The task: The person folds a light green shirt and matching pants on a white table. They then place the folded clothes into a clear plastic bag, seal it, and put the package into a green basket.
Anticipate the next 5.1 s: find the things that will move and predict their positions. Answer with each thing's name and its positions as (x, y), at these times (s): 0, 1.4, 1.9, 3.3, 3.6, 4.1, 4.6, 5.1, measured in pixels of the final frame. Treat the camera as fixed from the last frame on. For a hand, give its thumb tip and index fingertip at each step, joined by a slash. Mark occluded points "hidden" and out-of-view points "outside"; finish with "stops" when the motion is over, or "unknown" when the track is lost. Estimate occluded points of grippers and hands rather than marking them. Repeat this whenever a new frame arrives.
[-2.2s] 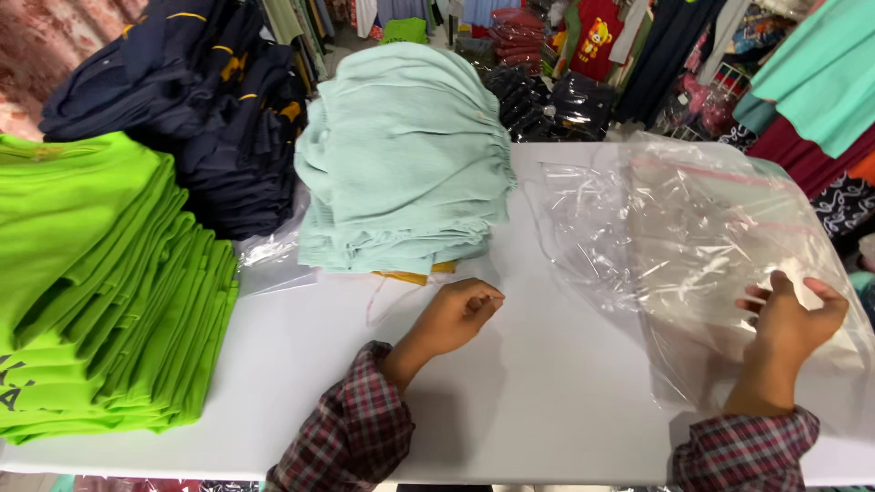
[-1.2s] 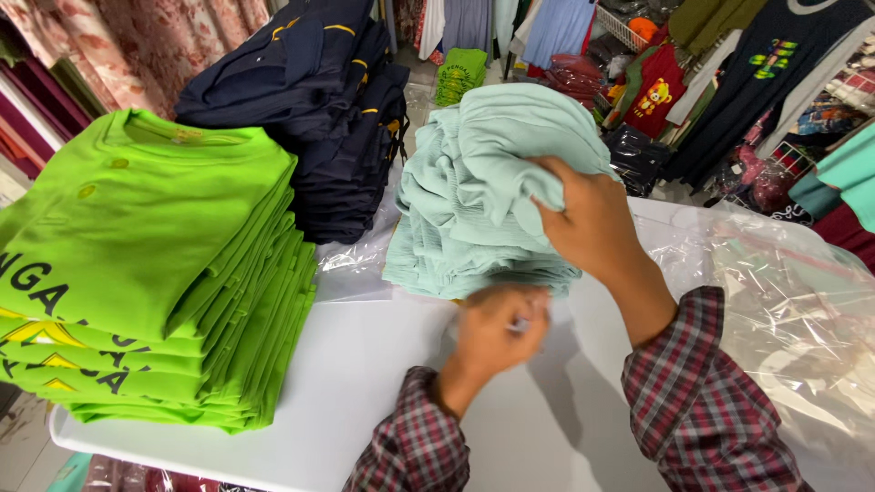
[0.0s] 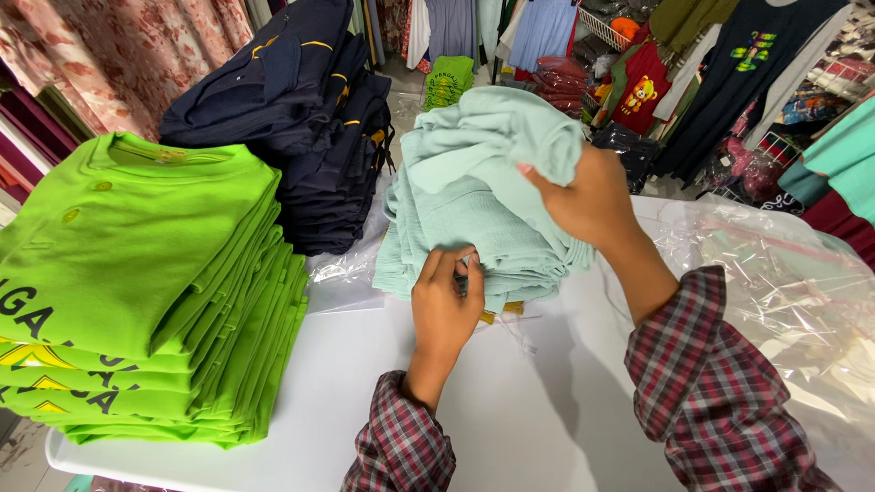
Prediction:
light green elastic-waist pants: (509, 144) (745, 261) outside (613, 401) (657, 432) (685, 462) (647, 393) (653, 362)
light green button-up shirt: hidden (648, 213) (813, 293) outside stops
left hand: (471, 265)/(472, 259) (593, 223)/(756, 228) (736, 271)/outside (644, 376)/(598, 328) (652, 403)/(660, 393) (673, 443)/(670, 451) (628, 358)/(631, 330) (714, 481)/(702, 370)
right hand: (532, 177)/(544, 164) (744, 392)/(782, 308) outside (647, 388)/(668, 362) (686, 402)/(724, 389) (724, 429)/(742, 392) (709, 375)/(725, 359) (802, 358)/(758, 342)

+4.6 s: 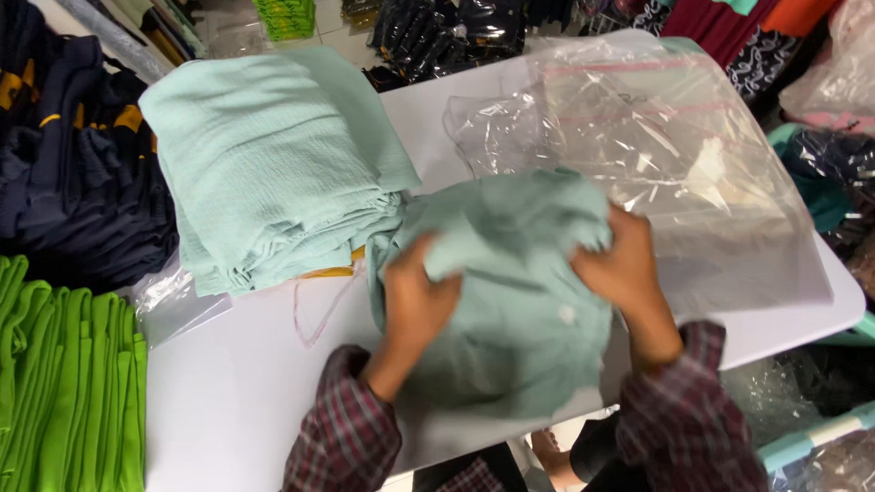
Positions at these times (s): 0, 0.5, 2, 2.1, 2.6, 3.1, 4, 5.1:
light green elastic-waist pants: (509, 287) (507, 259) (506, 270) (519, 275) (513, 259) (493, 264) (492, 258) (500, 205)
left hand: (465, 269)/(456, 241) (572, 349)/(529, 255) (475, 345)/(506, 305) (501, 314)/(510, 274) (490, 308)/(524, 266) (467, 409)/(418, 305) (436, 256)/(447, 249) (423, 179)/(432, 191)
right hand: (556, 247)/(566, 225) (628, 198)/(601, 191) (643, 229)/(619, 216) (653, 226)/(629, 215) (617, 237)/(520, 251) (549, 265)/(529, 274) (543, 251)/(518, 257) (572, 180)/(542, 175)

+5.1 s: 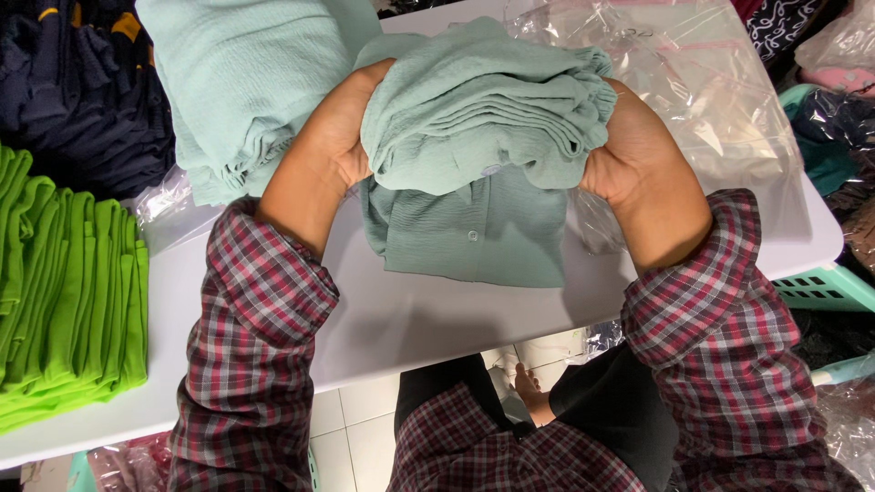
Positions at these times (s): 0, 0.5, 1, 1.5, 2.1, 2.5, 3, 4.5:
light green elastic-waist pants: (485, 107) (486, 85) (492, 149) (513, 195) (486, 157) (468, 157) (466, 169) (468, 188)
left hand: (411, 74)/(419, 86) (391, 53)/(393, 65) (322, 42)/(298, 20) (247, 86)/(247, 124) (374, 129)/(399, 141) (391, 140)/(416, 157) (390, 154)/(407, 165) (426, 180)/(385, 160)
right hand: (559, 83)/(529, 76) (575, 42)/(533, 38) (610, 32)/(579, 14) unknown

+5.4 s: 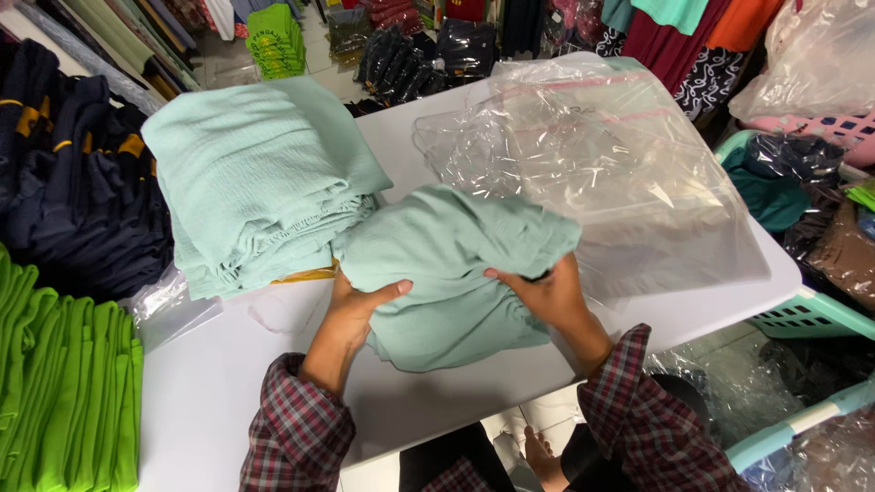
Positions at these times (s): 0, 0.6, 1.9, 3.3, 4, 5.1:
light green elastic-waist pants: (454, 277) (450, 284) (320, 324) (223, 392) (212, 365) (212, 365)
light green button-up shirt: (456, 326) (456, 326) (456, 326) (422, 306) (415, 302) (446, 273)
left hand: (421, 294)/(381, 248) (417, 300)/(376, 261) (276, 365)/(236, 329) (252, 337)/(234, 316) (400, 276)/(393, 266) (392, 214)/(400, 204)
right hand: (491, 275)/(523, 231) (503, 274)/(512, 247) (361, 297)/(391, 235) (368, 330)/(372, 295) (461, 283)/(465, 268) (538, 239)/(536, 237)

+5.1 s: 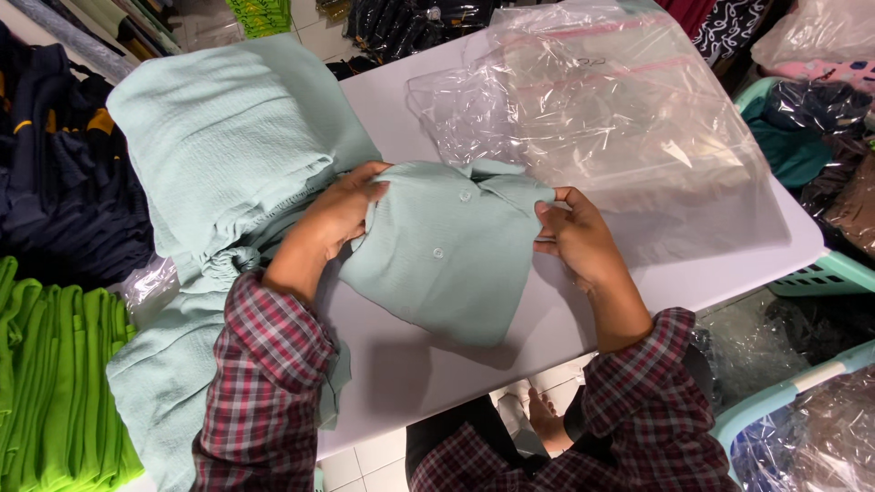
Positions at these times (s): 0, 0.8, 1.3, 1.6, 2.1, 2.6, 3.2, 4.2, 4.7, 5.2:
light green button-up shirt: (444, 249) (455, 249) (464, 260) (460, 259) (456, 263) (461, 260) (459, 250) (459, 255) (452, 256) (447, 257)
left hand: (384, 190)/(392, 178) (414, 211)/(402, 226) (490, 186)/(477, 175) (449, 170)/(434, 164) (426, 228)/(422, 177) (456, 183)/(449, 177) (440, 144)/(438, 144) (481, 224)/(420, 206) (432, 228)/(404, 181) (440, 220)/(398, 213)
right hand: (541, 212)/(539, 209) (512, 241)/(542, 190) (496, 264)/(500, 228) (496, 264)/(504, 233) (515, 183)/(523, 172) (523, 181)/(526, 182) (538, 178)/(544, 179) (485, 257)/(534, 237) (489, 259)/(522, 228) (480, 252)/(518, 227)

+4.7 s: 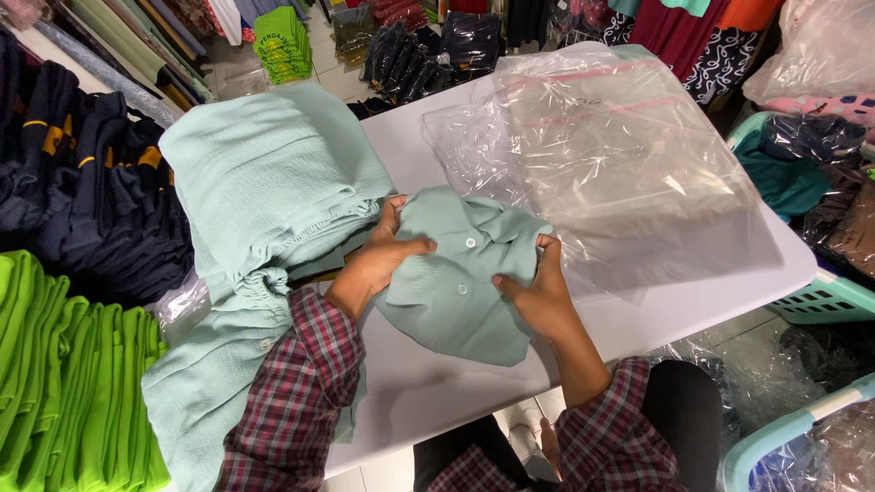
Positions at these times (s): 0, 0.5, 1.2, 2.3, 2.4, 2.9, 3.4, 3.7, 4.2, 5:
light green elastic-waist pants: (219, 383) (219, 383) (219, 383) (219, 383) (219, 383) (219, 383) (219, 383) (234, 399) (234, 408) (352, 313)
light green button-up shirt: (461, 277) (457, 278) (462, 283) (222, 130) (231, 162) (251, 182) stops
left hand: (442, 251)/(416, 209) (450, 243)/(412, 238) (448, 265)/(438, 265) (174, 120)/(153, 108) (194, 132)/(169, 138) (226, 154)/(211, 130) (142, 248)/(133, 237) (223, 383)/(165, 413) (226, 395)/(193, 396) (402, 284)/(338, 249)
right hand: (496, 280)/(526, 252) (487, 273)/(522, 250) (499, 278)/(526, 251) (254, 118)/(246, 27) (252, 146)/(250, 77) (220, 162)/(225, 127) (219, 190)/(209, 145) (291, 346)/(334, 327) (245, 379)/(297, 331) (410, 224)/(403, 234)

